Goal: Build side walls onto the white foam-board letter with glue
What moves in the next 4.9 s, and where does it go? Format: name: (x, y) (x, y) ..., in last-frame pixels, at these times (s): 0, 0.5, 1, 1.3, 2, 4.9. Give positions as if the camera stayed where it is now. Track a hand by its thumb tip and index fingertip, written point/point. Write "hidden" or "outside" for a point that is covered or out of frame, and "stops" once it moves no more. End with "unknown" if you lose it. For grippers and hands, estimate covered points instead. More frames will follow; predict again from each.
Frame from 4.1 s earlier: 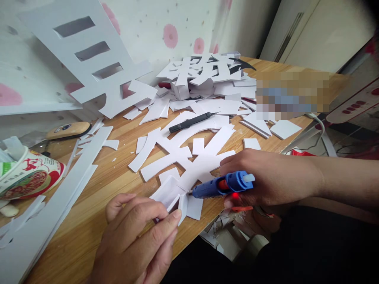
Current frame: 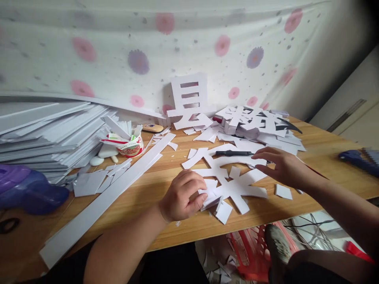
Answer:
black utility knife: (233, 153) (233, 153) (233, 153) (233, 153) (246, 139) (263, 154)
left hand: (206, 195)/(209, 193) (203, 191)/(204, 189) (200, 189)/(207, 188) (201, 190)/(210, 191) (204, 195)/(211, 194) (210, 211)/(222, 206)
right hand: (257, 164)/(252, 159) (253, 165)/(250, 160) (282, 156)/(275, 156) (291, 157)/(286, 156) (246, 145)/(247, 140) (266, 163)/(267, 158)

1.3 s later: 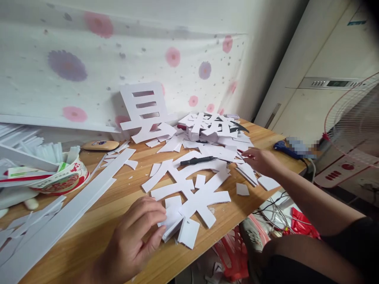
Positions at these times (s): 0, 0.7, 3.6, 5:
black utility knife: (197, 160) (206, 148) (224, 159) (214, 235)
left hand: (159, 223)/(167, 223) (161, 230)/(168, 227) (171, 249)/(183, 237) (176, 235)/(182, 241)
right hand: (244, 157)/(240, 157) (206, 153)/(207, 148) (226, 167)/(227, 162) (215, 244)/(212, 249)

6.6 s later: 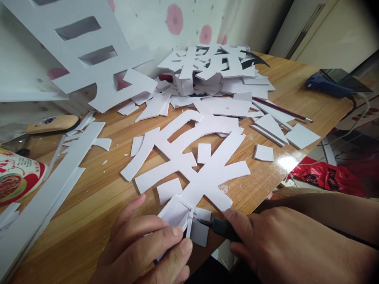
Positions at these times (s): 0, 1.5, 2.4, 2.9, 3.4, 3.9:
black utility knife: (224, 228) (221, 219) (192, 190) (213, 160) hidden hidden
small white foam strip: (189, 225) (187, 228) (184, 229) (185, 231) outside hidden
left hand: (172, 243)/(187, 253) (168, 249)/(186, 253) (172, 250)/(189, 252) (170, 254)/(186, 254) unknown
right hand: (238, 236)/(231, 230) (230, 232)/(223, 224) (186, 211)/(186, 210) (208, 184)/(211, 184) unknown

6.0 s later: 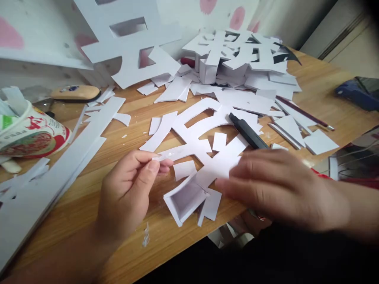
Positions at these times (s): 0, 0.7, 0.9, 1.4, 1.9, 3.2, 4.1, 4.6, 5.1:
small white foam strip: (163, 158) (191, 179) (189, 179) (191, 178) (190, 180) (187, 179) (203, 196) (208, 198) (192, 205)
left hand: (157, 163)/(165, 164) (181, 185)/(185, 187) (181, 186)/(184, 190) (181, 185)/(183, 189) (181, 186)/(182, 192) (174, 185)/(181, 185) (179, 206)/(189, 208) (187, 205)/(191, 212) (173, 207)/(185, 206)
right hand: (235, 191)/(218, 181) (217, 216)/(220, 222) (221, 225)/(215, 222) (224, 228)/(215, 228) (219, 225)/(212, 226) (218, 227)/(198, 218) (208, 204)/(216, 217) (207, 202)/(214, 216) (238, 215)/(230, 204)

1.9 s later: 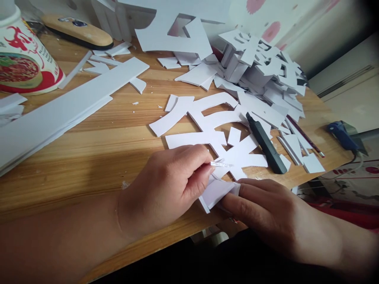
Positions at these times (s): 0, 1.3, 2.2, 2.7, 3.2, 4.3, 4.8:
small white foam strip: (220, 165) (224, 161) (233, 183) (239, 186) (241, 187) (268, 171) (236, 166)
left hand: (208, 169)/(208, 175) (207, 165)/(216, 166) (216, 187)/(221, 192) (229, 187)/(225, 196) (218, 185)/(233, 186) (224, 214)/(251, 215) unknown
right hand: (237, 215)/(225, 216) (235, 218)/(216, 205) (236, 192)/(233, 208) (233, 191)/(229, 207) (303, 204)/(277, 194) (273, 173)/(267, 174) (238, 167)/(233, 172)

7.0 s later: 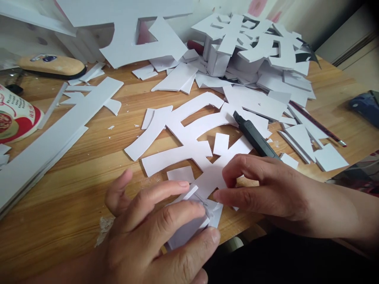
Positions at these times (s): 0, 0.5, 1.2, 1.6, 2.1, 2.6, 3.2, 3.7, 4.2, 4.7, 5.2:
left hand: (203, 251)/(215, 242) (214, 279)/(217, 242) (206, 264)/(215, 241) (199, 266)/(209, 248) unknown
right hand: (230, 200)/(224, 198) (228, 210)/(220, 207) (240, 216)/(228, 221) (241, 206)/(225, 208) (284, 231)/(252, 230) unknown

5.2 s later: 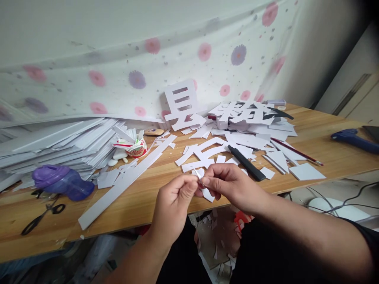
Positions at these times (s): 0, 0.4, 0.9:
small white foam strip: (198, 177) (198, 201) (216, 225)
left hand: (194, 179)/(199, 182) (197, 206)/(196, 216) (207, 220)/(206, 234)
right hand: (198, 182)/(207, 190) (195, 207)/(203, 208) (220, 219)/(224, 218)

